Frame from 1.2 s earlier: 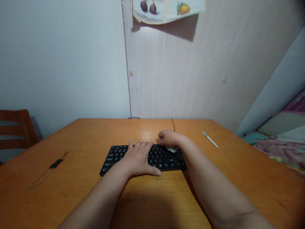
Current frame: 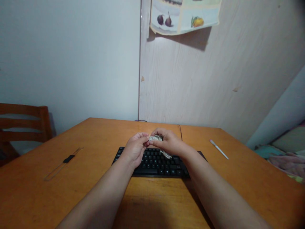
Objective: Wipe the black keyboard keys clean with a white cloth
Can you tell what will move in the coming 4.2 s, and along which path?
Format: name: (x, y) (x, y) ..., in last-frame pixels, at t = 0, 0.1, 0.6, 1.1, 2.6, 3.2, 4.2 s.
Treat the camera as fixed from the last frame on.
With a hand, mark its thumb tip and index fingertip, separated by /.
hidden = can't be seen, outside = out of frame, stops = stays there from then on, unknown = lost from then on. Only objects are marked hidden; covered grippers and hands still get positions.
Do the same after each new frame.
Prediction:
crumpled white cloth: (159, 143) (159, 143) (177, 140) (177, 155) (168, 150) (168, 150) (183, 161)
left hand: (151, 138)/(147, 136) (150, 138)/(147, 136) (151, 136)/(149, 137) (158, 136)/(156, 139) (170, 178)/(162, 148) stops
right hand: (151, 142)/(152, 139) (152, 142)/(151, 139) (168, 134)/(170, 137) (170, 145)/(169, 145) (170, 150)/(169, 151) (169, 148)/(168, 150) (174, 149)/(173, 150)

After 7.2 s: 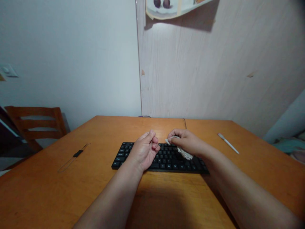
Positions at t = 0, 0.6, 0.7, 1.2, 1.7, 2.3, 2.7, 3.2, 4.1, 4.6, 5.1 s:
crumpled white cloth: (183, 152) (180, 151) (180, 151) (178, 151) (178, 150) (178, 150) (181, 151) (178, 152) (167, 155) (173, 137) (173, 131)
left hand: (156, 131)/(154, 136) (166, 136)/(163, 140) (165, 137)/(162, 140) (160, 131)/(160, 137) (160, 133)/(158, 135) (167, 138)/(166, 139) (165, 138)/(163, 139) (167, 138)/(167, 144) (159, 134)/(156, 141) (170, 139)/(169, 146) (175, 142)/(175, 146)
right hand: (169, 141)/(169, 141) (166, 142)/(167, 135) (165, 142)/(166, 135) (166, 141)/(167, 141) (166, 138)/(169, 140) (167, 138)/(168, 136) (170, 138)/(169, 138) (167, 140)/(167, 136) (161, 140)/(160, 136) (174, 126)/(173, 127) (173, 127)/(170, 128)

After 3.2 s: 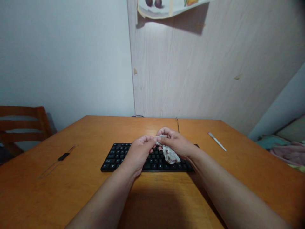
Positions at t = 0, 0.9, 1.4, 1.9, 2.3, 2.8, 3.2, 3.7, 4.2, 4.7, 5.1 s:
crumpled white cloth: (169, 152) (158, 156) (164, 138) (164, 131) (160, 144) (167, 132) (170, 139) (168, 142) (168, 141) (172, 136) (171, 140)
left hand: (158, 138)/(158, 144) (150, 134)/(148, 141) (161, 140)/(160, 146) (165, 142)/(166, 146) (155, 136)/(152, 133) (154, 138)/(152, 138) (163, 157)/(154, 140) (164, 175)/(156, 142) stops
right hand: (158, 140)/(158, 137) (152, 140)/(151, 136) (165, 126)/(164, 127) (164, 128)/(161, 129) (156, 135)/(156, 140) (163, 134)/(164, 136) (169, 142)/(169, 142) (168, 145)/(167, 145) (168, 142)/(170, 143) (170, 139)/(174, 140) (171, 143)/(173, 143)

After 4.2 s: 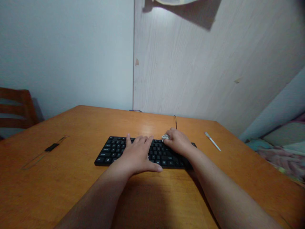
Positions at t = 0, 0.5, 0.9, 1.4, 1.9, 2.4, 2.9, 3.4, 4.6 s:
crumpled white cloth: (166, 137) (170, 133) (169, 137) (169, 137) (168, 137) (174, 133) (173, 137) (172, 137) (176, 136)
right hand: (166, 139)/(167, 140) (168, 136)/(172, 137) (169, 140)/(170, 140) (168, 140)/(170, 140) (169, 140)/(170, 139) (172, 136)/(175, 137) (173, 141)/(175, 141) (173, 140)/(174, 140) (176, 140)/(179, 140)

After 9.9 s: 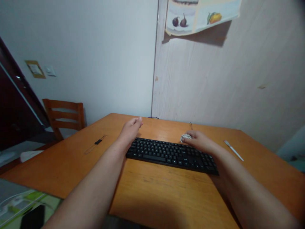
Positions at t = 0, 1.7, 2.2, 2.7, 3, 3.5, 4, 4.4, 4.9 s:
crumpled white cloth: (185, 137) (136, 139) (136, 138) (141, 133) (140, 138) (139, 138) (139, 138) (139, 139) (145, 136)
left hand: (142, 118)/(144, 122) (126, 126)/(138, 130) unknown
right hand: (183, 140)/(185, 142) (137, 141)/(138, 140) (137, 140)/(139, 139) (139, 136)/(142, 136) (140, 141)/(142, 140) (140, 141)/(142, 140) (141, 141)/(142, 140) (140, 141)/(142, 140) (144, 139)/(147, 139)

